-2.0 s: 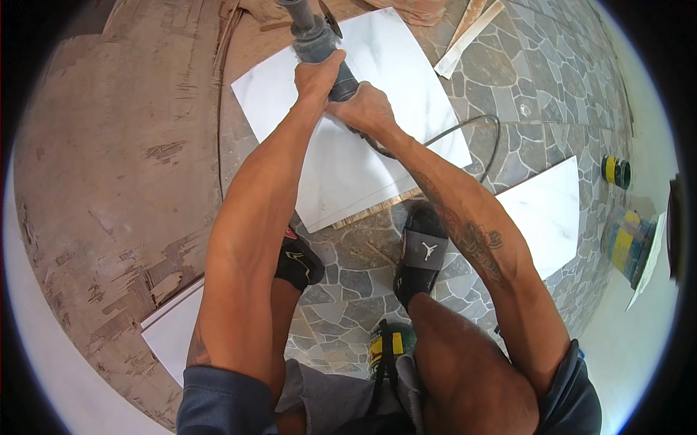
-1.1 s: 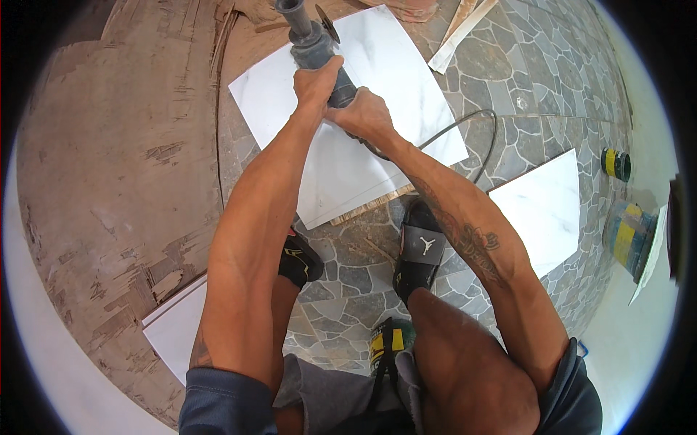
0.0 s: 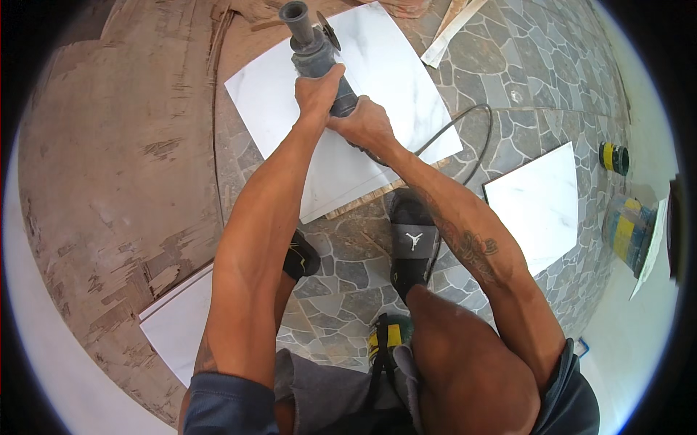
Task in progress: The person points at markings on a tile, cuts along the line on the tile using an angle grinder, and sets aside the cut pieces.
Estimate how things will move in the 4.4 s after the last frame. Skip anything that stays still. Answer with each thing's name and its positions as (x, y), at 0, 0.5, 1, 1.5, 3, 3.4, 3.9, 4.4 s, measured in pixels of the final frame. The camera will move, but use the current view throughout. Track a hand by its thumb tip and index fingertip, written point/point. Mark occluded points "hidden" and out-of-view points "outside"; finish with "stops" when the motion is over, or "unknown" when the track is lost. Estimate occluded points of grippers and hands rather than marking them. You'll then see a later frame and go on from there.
grey angle grinder: (320, 65) (324, 68) (328, 76) (328, 77) (334, 90) (335, 94) (338, 97) (340, 103)
left hand: (342, 67)/(335, 77) (347, 72)/(339, 81) (348, 78)/(340, 87) (349, 80)/(342, 89) (357, 94)/(347, 102) (358, 97)/(347, 105) (360, 99)/(348, 108) (362, 106)/(351, 113)
right hand: (321, 121)/(358, 117) (324, 125)/(360, 120) (328, 133)/(363, 128) (330, 135)/(366, 129) (338, 150)/(371, 143) (341, 155)/(372, 146) (343, 157)/(375, 148) (347, 164)/(379, 153)

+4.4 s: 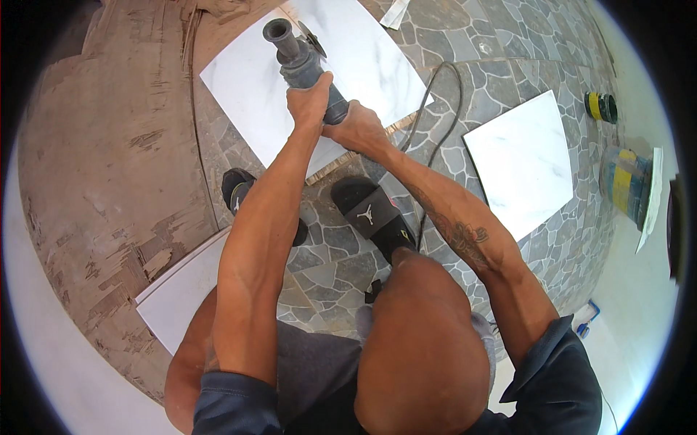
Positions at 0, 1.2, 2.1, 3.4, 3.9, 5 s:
grey angle grinder: (306, 76) (315, 85) (322, 92) (326, 103) (332, 110) (344, 119)
left hand: (328, 75)/(320, 84) (334, 83)/(327, 92) (341, 92)/(333, 100) (349, 103)/(339, 111) (354, 108)/(340, 118) (361, 120)/(353, 128)
right hand: (318, 130)/(350, 118) (324, 138)/(358, 127) (333, 148)/(364, 135) (343, 159)/(369, 146) (343, 164)/(369, 153) (352, 175)/(373, 165)

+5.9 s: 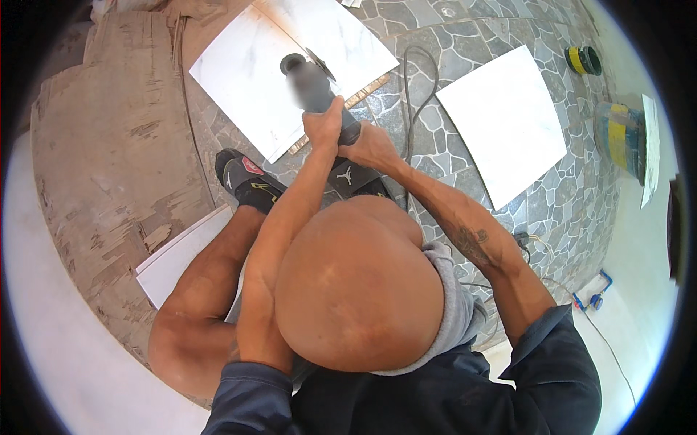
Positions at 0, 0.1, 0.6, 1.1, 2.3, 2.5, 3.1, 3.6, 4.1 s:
grey angle grinder: (320, 101) (320, 102) (325, 106) (327, 110) (332, 123) (336, 125) (352, 132) (271, 53) (243, 23)
left hand: (339, 98)/(331, 106) (338, 99)/(330, 110) (346, 102)/(342, 109) (347, 109)/(343, 114) (356, 119)/(348, 122) (361, 122)/(354, 124) (372, 132)/(361, 133) (294, 47)/(292, 60) (263, 18)/(263, 28)
right hand: (335, 150)/(359, 136) (335, 151)/(359, 136) (343, 154)/(363, 141) (347, 160)/(364, 148) (355, 174)/(371, 161) (360, 175)/(377, 165) (374, 185)/(394, 164) (297, 97)/(321, 85) (259, 57)/(283, 55)

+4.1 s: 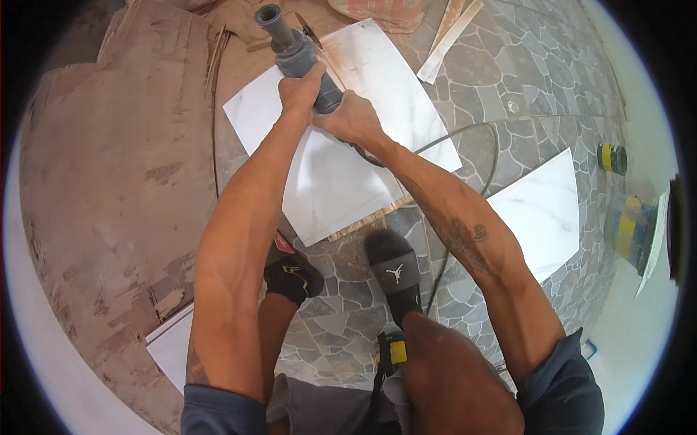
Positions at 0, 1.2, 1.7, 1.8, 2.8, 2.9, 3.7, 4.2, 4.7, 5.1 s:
grey angle grinder: (302, 65) (301, 61) (298, 63) (305, 64) (309, 72) (308, 72) (312, 79) (313, 78) (321, 86) (319, 86)
left hand: (325, 65)/(321, 75) (324, 61)/(320, 70) (325, 60)/(316, 73) (327, 62)/(319, 74) (332, 71)/(323, 83) (333, 71)/(323, 83) (336, 79)/(327, 90) (338, 76)/(328, 89) (342, 85)/(335, 98) (343, 86)/(333, 99)
right hand: (316, 119)/(341, 119) (313, 112)/(339, 114) (317, 118)/(338, 116) (320, 120)/(341, 118) (326, 126)/(346, 127) (326, 128)/(347, 130) (329, 137)/(352, 138) (329, 135)/(349, 137) (336, 143)/(355, 146) (333, 144)/(355, 144)

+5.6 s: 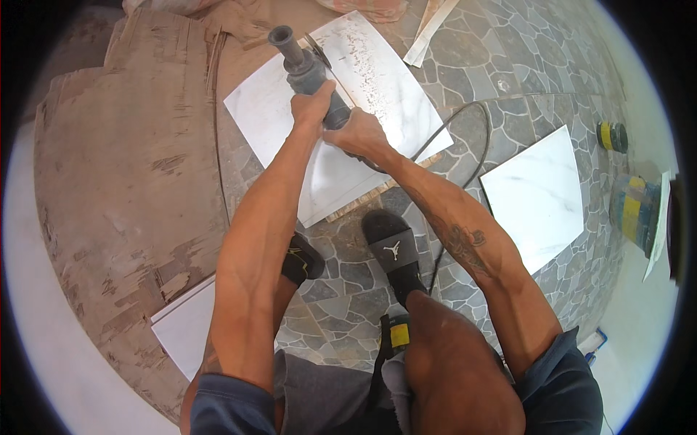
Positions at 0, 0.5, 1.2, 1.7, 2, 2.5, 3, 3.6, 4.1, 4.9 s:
grey angle grinder: (311, 82) (317, 91) (318, 102) (329, 109) (332, 116) (336, 124) (340, 131) (352, 143) (354, 149) (364, 160)
left hand: (332, 84)/(326, 92) (338, 90)/(330, 100) (343, 102)/(335, 113) (350, 112)/(342, 121) (354, 117)/(346, 126) (359, 125)/(351, 132) (361, 133)/(352, 141) (375, 145)/(356, 150) (372, 151)/(361, 156) (380, 161)/(368, 164)
right hand: (326, 134)/(348, 135) (331, 143)/(352, 139) (340, 156)/(361, 149) (347, 166)/(368, 155) (351, 171)/(372, 160) (357, 181)/(378, 167) (361, 188)/(382, 173) (367, 198)/(389, 183) (370, 204)/(385, 188) (379, 217)/(389, 205)

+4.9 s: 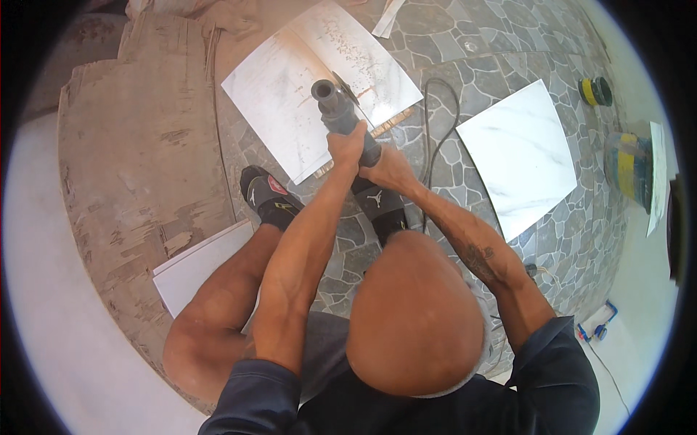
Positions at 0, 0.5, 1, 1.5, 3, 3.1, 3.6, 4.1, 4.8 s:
grey angle grinder: (343, 123) (349, 131) (349, 138) (354, 144) (281, 127) (266, 138) (275, 155) (266, 168) (279, 156)
white marble-look tile piece: (355, 52) (355, 52) (355, 52) (355, 52) (353, 54) (347, 56) (364, 52) (397, 56) (452, 15)
left hand: (359, 123)/(350, 129) (363, 130)/(355, 136) (371, 137)/(360, 143) (376, 145)/(368, 148) (289, 114)/(286, 113) (278, 122)/(278, 123) (277, 148)/(279, 148) (274, 156)/(275, 156) (285, 151)/(285, 150)
right hand: (359, 170)/(369, 161) (365, 179)/(379, 165) (369, 189)/(385, 174) (375, 196)/(389, 187) (385, 93)/(401, 88) (389, 85)/(401, 80) (396, 74)/(407, 76) (454, 70)/(443, 78) (467, 41)/(467, 50)

